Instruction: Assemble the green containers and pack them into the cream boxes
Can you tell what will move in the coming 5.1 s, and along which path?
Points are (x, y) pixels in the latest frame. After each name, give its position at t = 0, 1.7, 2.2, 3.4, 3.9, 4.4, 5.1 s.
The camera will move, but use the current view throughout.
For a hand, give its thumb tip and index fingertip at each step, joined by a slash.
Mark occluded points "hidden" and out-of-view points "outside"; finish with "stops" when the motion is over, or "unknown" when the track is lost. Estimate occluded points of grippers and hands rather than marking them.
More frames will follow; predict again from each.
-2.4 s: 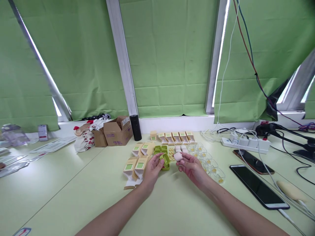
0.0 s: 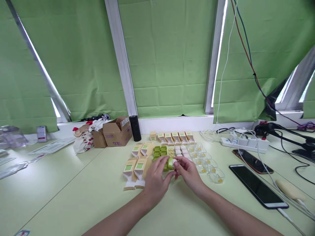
right hand: (175, 162)/(173, 161) (174, 170)/(168, 162) (173, 170)/(168, 160) (175, 170)/(169, 162) (175, 169)/(171, 159) (175, 163)/(176, 155) (177, 158)/(174, 160)

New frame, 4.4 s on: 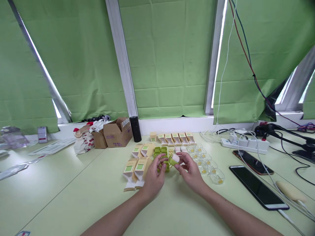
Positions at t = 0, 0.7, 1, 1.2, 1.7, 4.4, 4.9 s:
green container lid: (172, 161) (172, 163) (171, 162) (170, 161) (168, 161) (159, 154) (159, 151)
white cylindrical insert: (176, 158) hidden hidden hidden (171, 165) (163, 157) hidden
clear plastic container: (217, 176) (217, 176) (217, 176) (217, 176) (217, 176) (173, 158) (171, 161)
left hand: (166, 163)/(165, 155) (168, 167)/(173, 157) (169, 167)/(171, 155) (171, 166)/(168, 155) (170, 162)/(169, 163) (160, 154)/(161, 157) (161, 148)/(161, 150)
right hand: (175, 164)/(176, 156) (177, 159)/(175, 161) (179, 160)/(176, 165) (178, 160)/(177, 167) (176, 161)/(174, 169) (176, 158)/(176, 152) (173, 163)/(176, 154)

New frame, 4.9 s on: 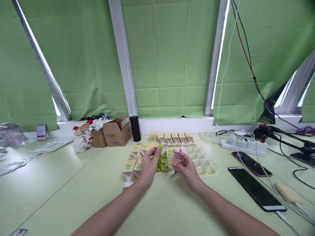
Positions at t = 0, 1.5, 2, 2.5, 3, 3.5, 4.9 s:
green container lid: (158, 150) (167, 156) (169, 159) stops
left hand: (161, 148)/(161, 149) (168, 155)/(167, 154) (170, 158)/(169, 156) (170, 158)/(168, 152) (173, 164)/(170, 154) (173, 164)/(167, 152) (175, 165)/(170, 152)
right hand: (173, 163)/(176, 154) (173, 163)/(175, 154) (172, 165)/(173, 154) (173, 163)/(173, 153) (174, 161)/(174, 154) (180, 157)/(176, 152) (174, 163)/(178, 152)

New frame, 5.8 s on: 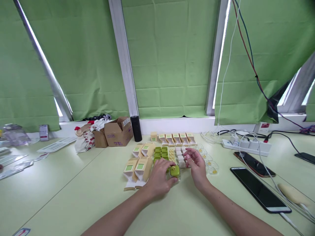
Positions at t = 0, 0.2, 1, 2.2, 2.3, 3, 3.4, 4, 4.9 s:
cream box with green label: (162, 138) (162, 138) (162, 138) (162, 137) (161, 137) (161, 133) (183, 145) (185, 149) (170, 161)
left hand: (176, 180)/(176, 168) (178, 184)/(178, 172) (178, 187)/(178, 174) (169, 149)/(167, 145) (169, 148)/(168, 144) (162, 147)/(164, 137) (163, 172)/(170, 163) (171, 161)/(169, 144) (166, 165)/(167, 157)
right hand: (187, 154)/(186, 151) (186, 154)/(186, 151) (184, 155)/(184, 152) (186, 153)/(184, 152) (186, 154)/(184, 153) (184, 152)/(183, 151) (183, 148)/(179, 149) (179, 156)/(181, 149) (184, 158)/(181, 151)

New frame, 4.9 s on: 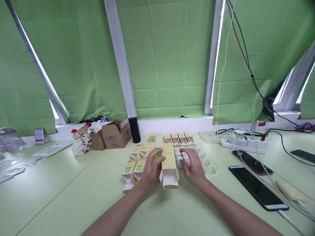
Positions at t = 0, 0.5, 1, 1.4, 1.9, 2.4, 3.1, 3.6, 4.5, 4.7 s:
cream box with green label: (169, 162) (162, 160) (165, 150) (165, 151) (168, 152) (171, 152) (170, 156) stops
left hand: (165, 167)/(165, 159) (165, 163)/(161, 153) (163, 157)/(159, 146) (162, 155)/(158, 146) (163, 156)/(161, 150) (166, 162)/(163, 150) (168, 163)/(166, 154) (167, 162)/(165, 154) (169, 163)/(167, 156) (169, 163)/(167, 157)
right hand: (183, 159)/(180, 151) (182, 160)/(180, 152) (182, 160)/(179, 152) (180, 163)/(177, 153) (179, 164)/(172, 155) (180, 161)/(175, 152) (178, 164)/(174, 153) (177, 164)/(173, 153) (176, 162)/(173, 154) (177, 162)/(173, 155)

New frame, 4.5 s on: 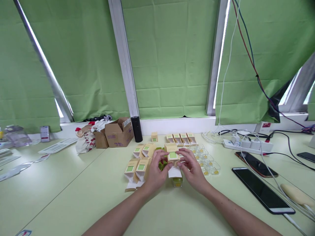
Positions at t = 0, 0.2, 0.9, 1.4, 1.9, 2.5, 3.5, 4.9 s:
left hand: (172, 162)/(169, 156) (172, 162)/(169, 156) (178, 176)/(172, 149) (173, 167)/(170, 152) (171, 163)/(168, 152) (170, 163)/(167, 153) (173, 165)/(170, 153) (171, 162)/(169, 152)

